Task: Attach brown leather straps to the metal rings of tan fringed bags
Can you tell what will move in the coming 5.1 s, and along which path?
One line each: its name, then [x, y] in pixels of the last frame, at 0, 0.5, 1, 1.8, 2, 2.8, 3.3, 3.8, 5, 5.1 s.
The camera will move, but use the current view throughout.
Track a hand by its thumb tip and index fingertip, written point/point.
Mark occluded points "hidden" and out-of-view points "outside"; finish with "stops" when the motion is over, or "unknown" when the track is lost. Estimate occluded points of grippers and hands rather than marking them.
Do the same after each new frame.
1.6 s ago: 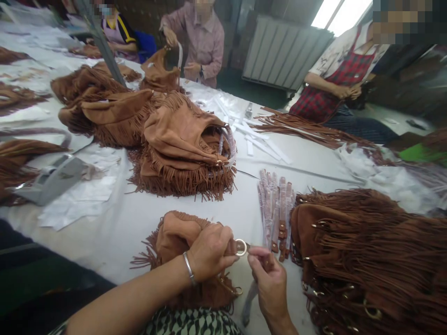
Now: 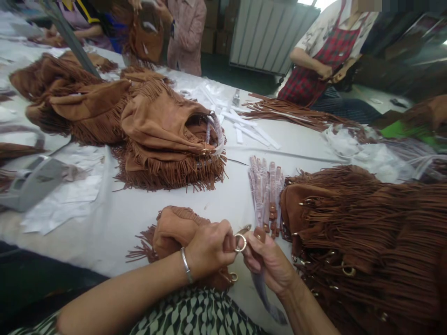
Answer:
tan fringed suede bag: [177, 237] [179, 238] [174, 242] [174, 239] [178, 237] [179, 238] [181, 238] [179, 238] [194, 226] [196, 227]
plastic-wrapped brown leather strap: [261, 284] [267, 282] [272, 285] [253, 303] [269, 295] [261, 280] [263, 281] [267, 295] [256, 240] [255, 245]
left hand: [231, 251]/[230, 244] [233, 249]/[230, 243] [235, 266]/[238, 249] [238, 264]/[237, 247] [238, 261]/[236, 245] [238, 268]/[237, 251] [237, 273]/[237, 255] [236, 267]/[237, 250] [234, 258]/[231, 261] [236, 261]/[233, 264]
right hand: [247, 240]/[245, 248] [244, 241]/[242, 246] [246, 255]/[247, 258] [257, 269]/[249, 283] [273, 259]/[251, 275] [242, 239]/[245, 253] [246, 255]/[250, 266] [242, 265]/[248, 285] [258, 259]/[260, 257] [252, 258]/[254, 256]

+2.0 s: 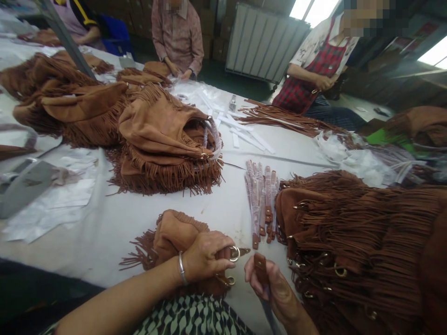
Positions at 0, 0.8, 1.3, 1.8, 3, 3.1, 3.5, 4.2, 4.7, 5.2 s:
tan fringed suede bag: [176, 242] [178, 242] [179, 243] [177, 243] [191, 230] [192, 231] [193, 232] [188, 237] [197, 233] [197, 233]
plastic-wrapped brown leather strap: [267, 298] [259, 283] [261, 284] [265, 297] [252, 243] [251, 248] [242, 234] [245, 239] [244, 235] [240, 228]
left hand: [236, 265]/[234, 249] [236, 271]/[235, 255] [236, 276]/[235, 259] [235, 271]/[235, 254] [231, 262]/[228, 265] [233, 265]/[230, 268] [233, 257]/[225, 277] [226, 274]/[220, 280] [219, 245]/[213, 261] [224, 239]/[216, 246]
right hand: [271, 262]/[250, 279] [240, 243]/[243, 256] [244, 258]/[248, 270] [241, 269]/[246, 288] [254, 263]/[256, 260] [249, 261]/[250, 259] [235, 242]/[237, 239] [223, 271]/[219, 254] [228, 252]/[229, 265] [229, 228]/[226, 237]

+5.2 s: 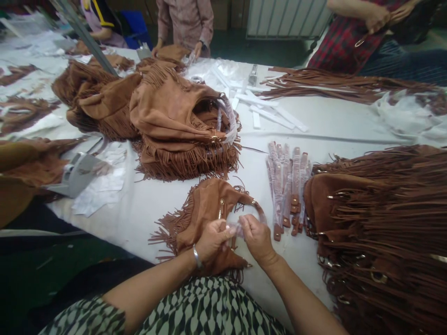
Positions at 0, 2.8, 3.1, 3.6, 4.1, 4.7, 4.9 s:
tan fringed suede bag: [208, 221] [198, 226] [206, 241] [209, 232] [209, 237] [206, 244] [212, 240]
plastic-wrapped brown leather strap: [256, 219] [252, 222] [251, 239] [251, 231] [252, 232] [254, 238] [257, 237]
left hand: [235, 229]/[228, 235] [219, 213]/[225, 218] [221, 231]/[219, 236] [222, 230]/[224, 229] [228, 236]/[230, 234] [230, 245]/[248, 252] [236, 235]/[251, 252]
right hand: [242, 219]/[240, 227] [243, 232]/[242, 232] [236, 243]/[237, 245] [238, 228]/[241, 232] [238, 222]/[240, 233] [242, 238]/[247, 246] [245, 230]/[248, 238]

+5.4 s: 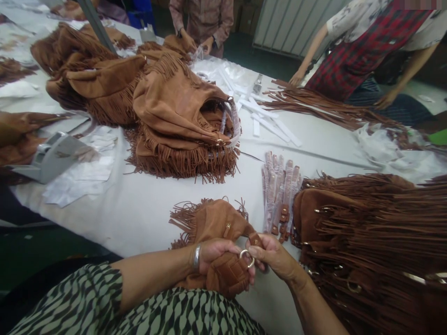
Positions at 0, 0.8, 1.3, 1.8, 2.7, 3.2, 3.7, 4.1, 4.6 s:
tan fringed suede bag: [220, 242] [221, 242] [220, 243] [214, 240] [215, 239] [214, 242] [225, 243] [215, 244] [191, 246]
plastic-wrapped brown leather strap: [260, 251] [262, 255] [267, 267] [267, 270] [274, 273] [277, 285] [284, 280] [272, 283] [223, 297]
left hand: [239, 251]/[254, 271] [239, 259]/[252, 271] [249, 267]/[246, 255] [249, 272]/[242, 263] [251, 270]/[242, 262] [252, 271]/[242, 268] [264, 292]/[250, 277] [254, 272]/[247, 256] [204, 274]/[209, 263]
right hand: [250, 249]/[250, 254] [251, 252]/[254, 260] [253, 250]/[260, 262] [255, 254]/[256, 265] [251, 248]/[254, 263] [264, 265]/[261, 275] [271, 266]/[265, 269] [253, 252]/[259, 265] [201, 252]/[210, 260]

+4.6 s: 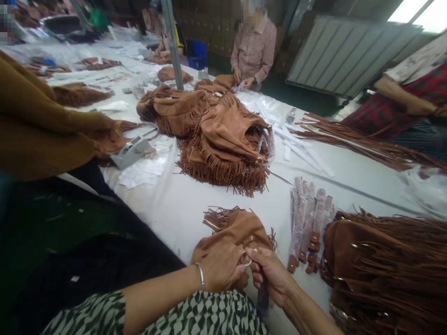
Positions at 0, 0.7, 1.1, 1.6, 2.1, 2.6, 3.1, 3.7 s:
plastic-wrapped brown leather strap: [263, 288] [280, 274] [276, 275] [274, 279] [274, 275] [276, 286] [279, 294] [279, 273]
left hand: [244, 267]/[246, 261] [252, 271]/[245, 265] [251, 279]/[246, 270] [251, 280]/[246, 273] [254, 287]/[248, 277] [254, 282]/[247, 274] [256, 290]/[249, 278] [246, 276]/[248, 259]
right hand: [245, 246]/[249, 257] [262, 273]/[267, 286] [259, 282]/[265, 290] [257, 283]/[264, 293] [260, 277]/[266, 285] [260, 268]/[264, 281] [259, 269]/[264, 281] [268, 274]/[267, 283]

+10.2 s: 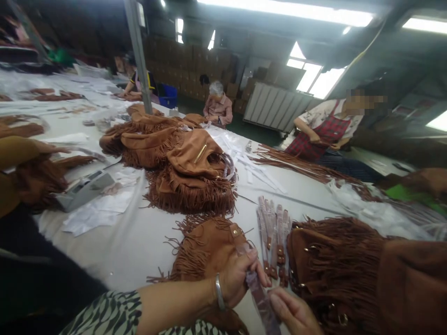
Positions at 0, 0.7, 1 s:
tan fringed suede bag: [206, 256] [218, 251] [213, 261]
plastic-wrapped brown leather strap: [260, 296] [283, 290] [276, 287]
left hand: [255, 250]/[252, 272] [256, 260]/[255, 256] [251, 254]/[250, 248]

